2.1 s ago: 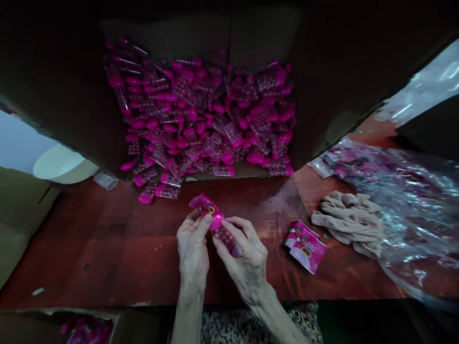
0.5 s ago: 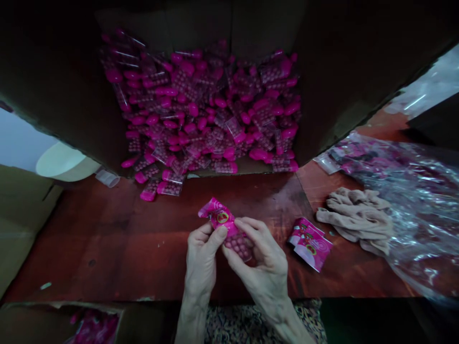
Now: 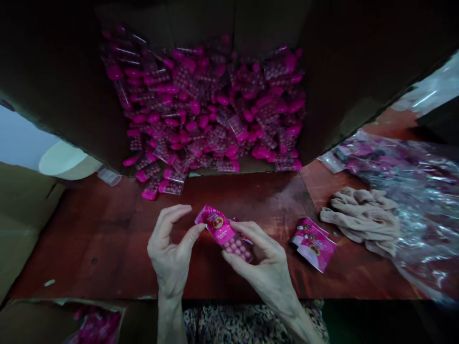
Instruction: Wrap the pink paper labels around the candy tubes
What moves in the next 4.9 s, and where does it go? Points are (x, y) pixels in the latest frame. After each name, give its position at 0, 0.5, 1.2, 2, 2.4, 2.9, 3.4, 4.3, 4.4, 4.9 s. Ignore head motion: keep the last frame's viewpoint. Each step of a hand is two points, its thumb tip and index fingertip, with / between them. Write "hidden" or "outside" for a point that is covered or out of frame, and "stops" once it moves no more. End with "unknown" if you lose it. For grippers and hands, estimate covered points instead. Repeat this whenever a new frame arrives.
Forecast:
clear candy tube with pink cap: (234, 243) (228, 255) (228, 240) (224, 250) (227, 251) (224, 250) (225, 256) (223, 259) (220, 255) (215, 250)
pink printed label sleeve: (215, 224) (207, 240) (207, 222) (202, 227) (204, 228) (204, 226) (205, 231) (202, 234) stops
left hand: (200, 224)/(194, 212) (191, 226)/(201, 228) (218, 231)/(217, 229) (223, 238)/(232, 236) (213, 235)/(228, 229) (205, 234)/(222, 225) (204, 240)/(228, 234) (201, 242)/(223, 232) (200, 241)/(220, 230) (201, 237)/(210, 230)
right hand: (229, 250)/(227, 226) (222, 269)/(218, 240) (223, 247)/(225, 245) (220, 253)/(221, 254) (220, 256)/(223, 256) (216, 255)/(217, 251) (221, 259)/(220, 253) (215, 258)/(217, 254) (213, 259)/(215, 251) (212, 257)/(212, 256)

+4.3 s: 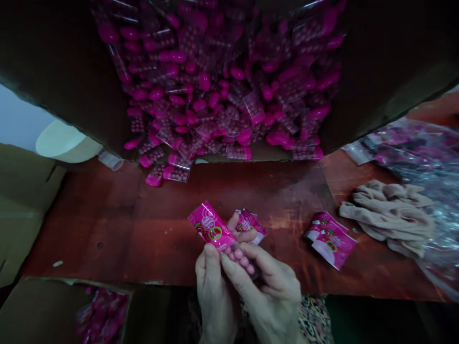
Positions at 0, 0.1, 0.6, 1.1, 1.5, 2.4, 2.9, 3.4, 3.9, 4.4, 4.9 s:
clear candy tube with pink cap: (236, 255) (232, 250) (225, 245) (228, 249) (219, 248) (220, 246) (224, 245) (233, 247) (225, 253) hidden hidden
pink printed label sleeve: (212, 227) (209, 226) (209, 224) (212, 230) (202, 227) (210, 232) (216, 236) (227, 241) (226, 253) hidden hidden
left hand: (211, 236)/(235, 225) (210, 235)/(231, 224) (210, 230)/(220, 222) (216, 238)/(233, 236) (201, 232)/(222, 226) unknown
right hand: (227, 254)/(229, 249) (225, 254)/(227, 246) (223, 251)/(222, 250) (223, 256)/(219, 243) (228, 271)/(218, 238) (220, 256)/(217, 261) (218, 257)/(219, 266) (230, 262)/(225, 270) (237, 269)/(238, 289) (353, 225)/(350, 204) (254, 229)/(251, 229)

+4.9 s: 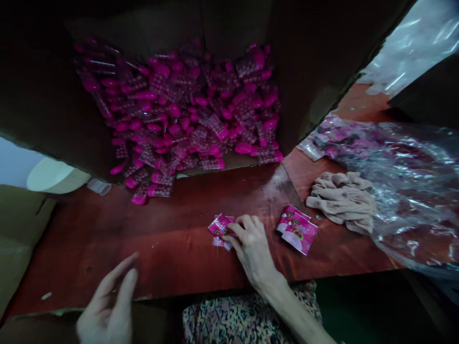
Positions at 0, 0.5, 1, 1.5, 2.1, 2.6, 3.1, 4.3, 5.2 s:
pink printed label sleeve: (222, 227) (218, 229) (219, 232) (205, 230) (195, 235) (203, 235) (207, 229) (211, 215) (217, 219)
clear candy tube with pink cap: hidden hidden hidden hidden hidden (265, 200) (255, 202) (236, 239) (244, 235)
clear candy tube with pink cap: (270, 157) (270, 157) (270, 157) (270, 157) (272, 162) (280, 183) stops
left hand: (132, 273)/(124, 262) (217, 235)/(218, 229) (221, 230)/(216, 230) (195, 219)/(196, 219) (188, 227)/(184, 223) (197, 229)/(195, 223) (199, 220)/(198, 216) (217, 214)/(219, 217) (233, 222)/(237, 217)
right hand: (228, 228)/(227, 229) (228, 238)/(217, 237) (227, 241)/(222, 255) (222, 215)/(218, 215) (233, 143)/(248, 124) (227, 191)/(235, 169) (250, 208)/(245, 195) (236, 239)/(235, 225) (236, 238)/(236, 220)

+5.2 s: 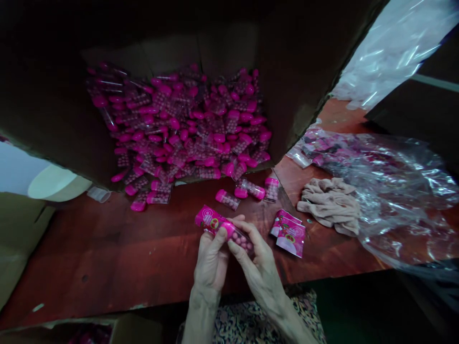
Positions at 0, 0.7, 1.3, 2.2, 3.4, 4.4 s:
pink printed label sleeve: (213, 223) (211, 220) (200, 219) (205, 220) (199, 221) (198, 229)
clear candy tube with pink cap: (238, 237) (234, 239) (222, 243) (224, 248) (215, 244) (212, 249)
left hand: (228, 225)/(232, 220) (229, 228)/(236, 225) (217, 229)/(226, 228) (207, 231)/(231, 233) (196, 237)/(217, 226) (204, 244)/(214, 232)
right hand: (231, 240)/(231, 224) (238, 241)/(239, 218) (225, 255)/(219, 258) (227, 258)/(220, 250) (222, 254)/(216, 264) (218, 255)/(210, 263)

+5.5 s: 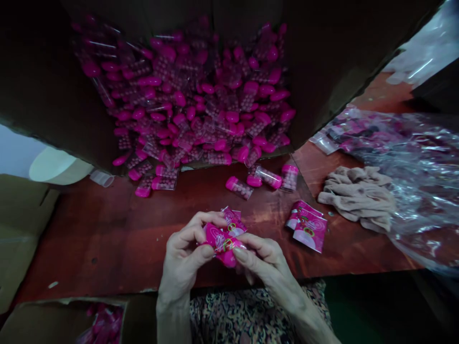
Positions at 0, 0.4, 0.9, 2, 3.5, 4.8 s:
pink printed label sleeve: (222, 243) (224, 227) (219, 227) (213, 229) (207, 233) (202, 230)
clear candy tube with pink cap: (237, 252) (242, 242) (241, 247) (229, 252) (224, 257) (215, 252)
left hand: (214, 245)/(213, 258) (213, 235)/(213, 218) (222, 240)/(227, 236) (222, 235)/(228, 229) (204, 238)/(228, 233) (199, 236)/(220, 233)
right hand: (234, 248)/(228, 256) (230, 251)/(231, 232) (235, 255)/(238, 270) (229, 264)/(220, 247) (218, 259)/(213, 272) (210, 270)/(210, 276)

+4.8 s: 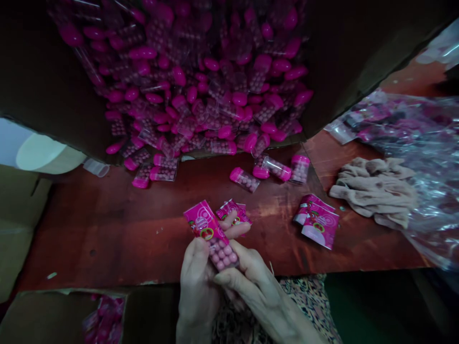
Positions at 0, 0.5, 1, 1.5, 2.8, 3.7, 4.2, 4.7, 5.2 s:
pink printed label sleeve: (205, 226) (213, 235) hidden hidden hidden hidden hidden hidden hidden
pink printed label sleeve: (233, 215) (233, 215) (233, 215) (234, 218) (214, 222) (205, 206) (214, 199) (219, 195) (229, 197)
clear candy tube with pink cap: (245, 180) (245, 180) (245, 180) (245, 180) (245, 180) (240, 218) (243, 217) (243, 219) (255, 221)
left hand: (202, 233)/(225, 229) (212, 240)/(226, 233) unknown
right hand: (214, 270)/(214, 275) (217, 261)/(214, 255) (359, 187)/(352, 190) (244, 222)/(244, 219) (230, 218)/(229, 236) (243, 225)/(246, 214) (246, 224)/(247, 215) (248, 227)/(248, 216) (254, 227)/(257, 210)

